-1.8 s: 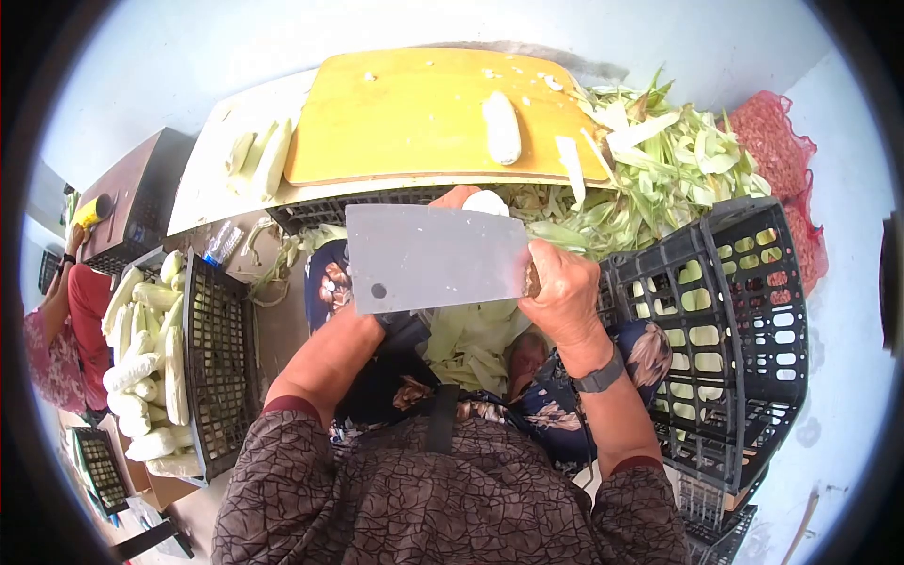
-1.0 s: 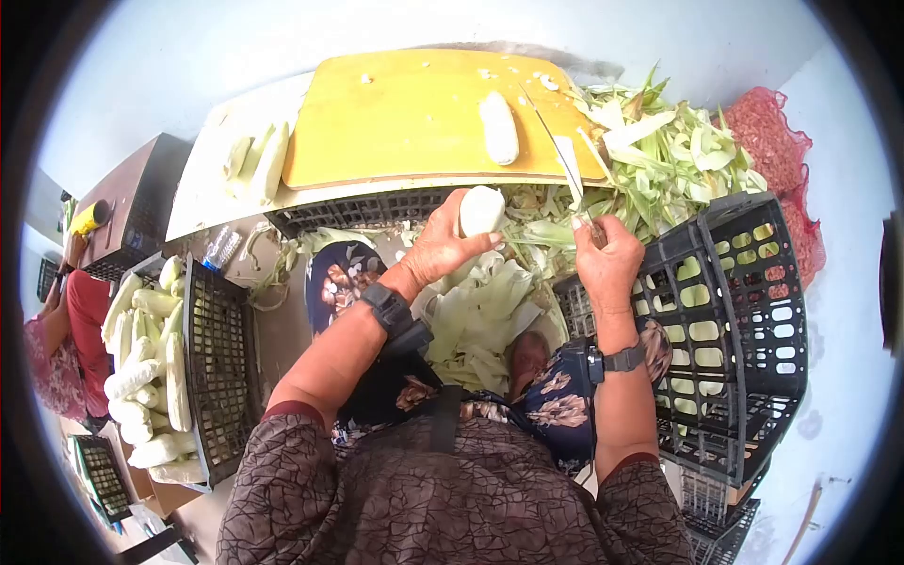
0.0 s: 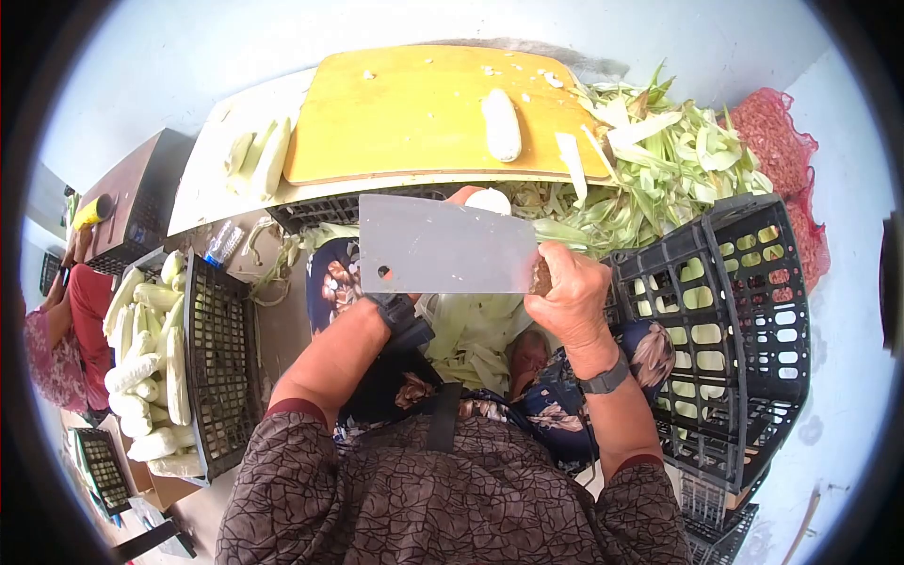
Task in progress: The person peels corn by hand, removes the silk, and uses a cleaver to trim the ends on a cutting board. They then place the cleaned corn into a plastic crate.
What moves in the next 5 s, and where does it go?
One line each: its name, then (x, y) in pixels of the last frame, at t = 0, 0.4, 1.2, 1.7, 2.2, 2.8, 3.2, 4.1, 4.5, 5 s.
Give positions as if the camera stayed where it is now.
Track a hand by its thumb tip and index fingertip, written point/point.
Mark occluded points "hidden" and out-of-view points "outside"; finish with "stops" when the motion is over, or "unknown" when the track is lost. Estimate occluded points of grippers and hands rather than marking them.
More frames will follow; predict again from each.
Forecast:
steel cleaver with dark handle: (451, 247) (447, 258) (528, 182) (525, 177) (447, 249) (441, 257) (441, 260) (450, 273) (525, 192) (491, 219)
ear of corn in pale green husk: (487, 203) (488, 207) (498, 251) (485, 216) (490, 207) (488, 211) (488, 212) (493, 217) (493, 276) (489, 219)
left hand: (485, 219)/(493, 198) (497, 239)/(499, 209) (503, 282)/(510, 236) (497, 246)/(493, 200) (495, 236)/(496, 210) (493, 237)/(494, 208) (496, 241)/(500, 211) (497, 255)/(500, 228) (507, 293)/(514, 253) (500, 253)/(497, 204)
right hand: (541, 276)/(546, 254) (537, 280)/(542, 259) (578, 237)/(587, 238) (558, 240)/(571, 235) (533, 283)/(538, 264) (528, 283)/(535, 269) (525, 284)/(532, 266) (532, 268)/(543, 267) (577, 242)/(581, 243) (570, 240)/(579, 239)

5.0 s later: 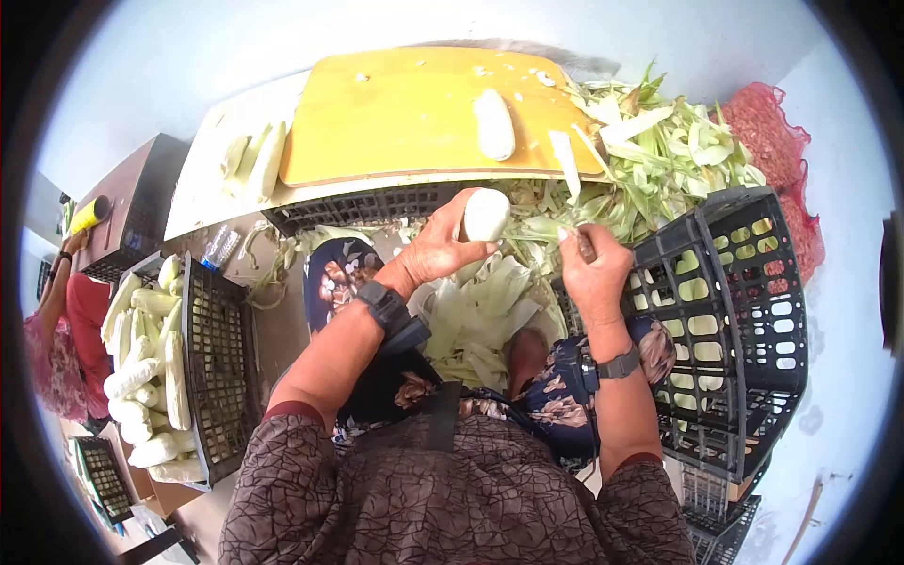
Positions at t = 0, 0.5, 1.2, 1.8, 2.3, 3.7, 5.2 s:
steel cleaver with dark handle: (486, 216) (445, 250) (441, 262) (555, 163) (514, 184) (608, 180) (451, 150)
ear of corn in pale green husk: (484, 216) (488, 210) (486, 212) (464, 224) (453, 205) (500, 224) (366, 162)
left hand: (496, 250)/(492, 202) (493, 236)/(498, 203) (493, 243)/(490, 208) (465, 199)/(465, 172) (400, 161)/(424, 157) (478, 240)/(480, 237) (356, 172)/(346, 163)
right hand: (565, 235)/(574, 234) (524, 279)/(531, 259) (521, 278)/(527, 263) (552, 226)/(558, 244) (521, 230)/(513, 265) (580, 214)/(576, 223) (475, 190)/(473, 193)

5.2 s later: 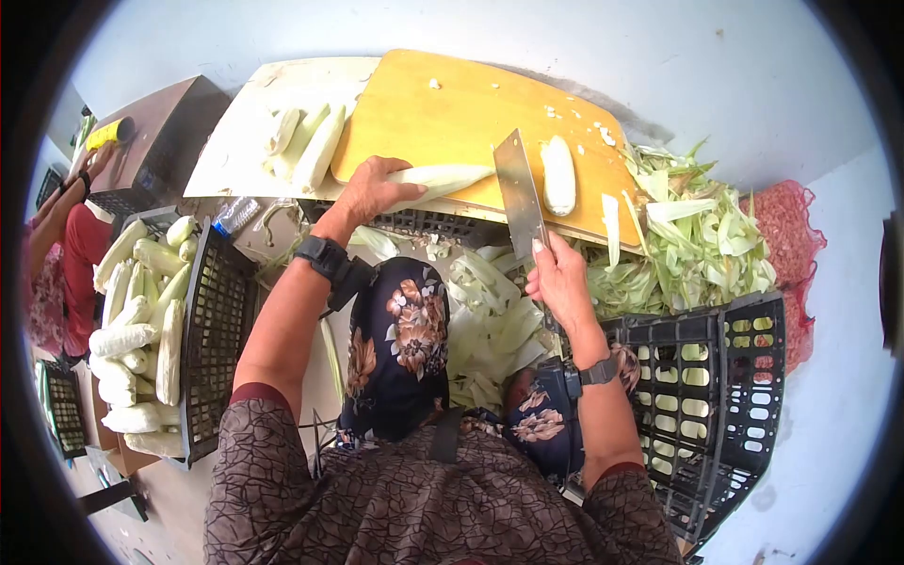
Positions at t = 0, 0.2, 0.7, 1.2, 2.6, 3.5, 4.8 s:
steel cleaver with dark handle: (521, 198) (528, 204) (519, 187) (563, 119) (512, 189) (517, 189) (622, 193)
ear of corn in pale green husk: (431, 182) (432, 181) (433, 186) (432, 185) (427, 190) (413, 194) (536, 191)
left hand: (421, 192)/(407, 176) (422, 192)/(408, 176) (428, 194)/(414, 181) (427, 191)/(416, 179) (421, 198)/(410, 186) (405, 211)/(394, 183) (501, 213)/(517, 197)
right hand: (536, 245)/(530, 244) (542, 248)/(538, 250) (530, 239)/(536, 245) (562, 198)/(569, 204) (523, 241)/(537, 250) (530, 240)/(543, 249) (603, 223)/(617, 212)

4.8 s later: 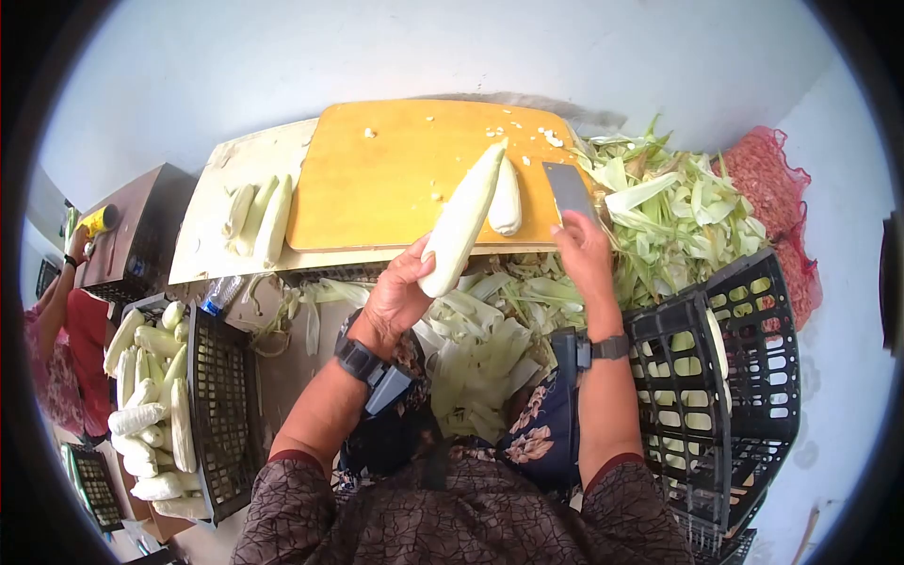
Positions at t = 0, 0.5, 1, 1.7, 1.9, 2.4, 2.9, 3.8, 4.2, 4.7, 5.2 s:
ear of corn in pale green husk: (463, 220) (527, 286) (525, 319) (536, 339) (551, 345) (535, 367) (534, 362) (539, 368) (536, 370) (561, 360) (559, 365)
left hand: (428, 253)/(451, 230) (496, 325)/(504, 280) (501, 359)/(514, 317) (511, 368)/(518, 339) (504, 327)/(508, 311) (533, 343)/(540, 327) (518, 331)/(525, 306) (500, 320)/(506, 312) (489, 321)/(492, 321) (494, 321)/(483, 324) (494, 325)/(492, 322)
right hand: (552, 231)/(567, 216) (519, 301)/(511, 276) (531, 323)/(533, 295) (516, 371)/(518, 338) (527, 365)/(537, 335) (515, 383)/(540, 355) (512, 378)/(520, 356) (520, 378)/(542, 353) (516, 379)/(537, 359) (543, 366)/(547, 356) (542, 378)/(539, 365)

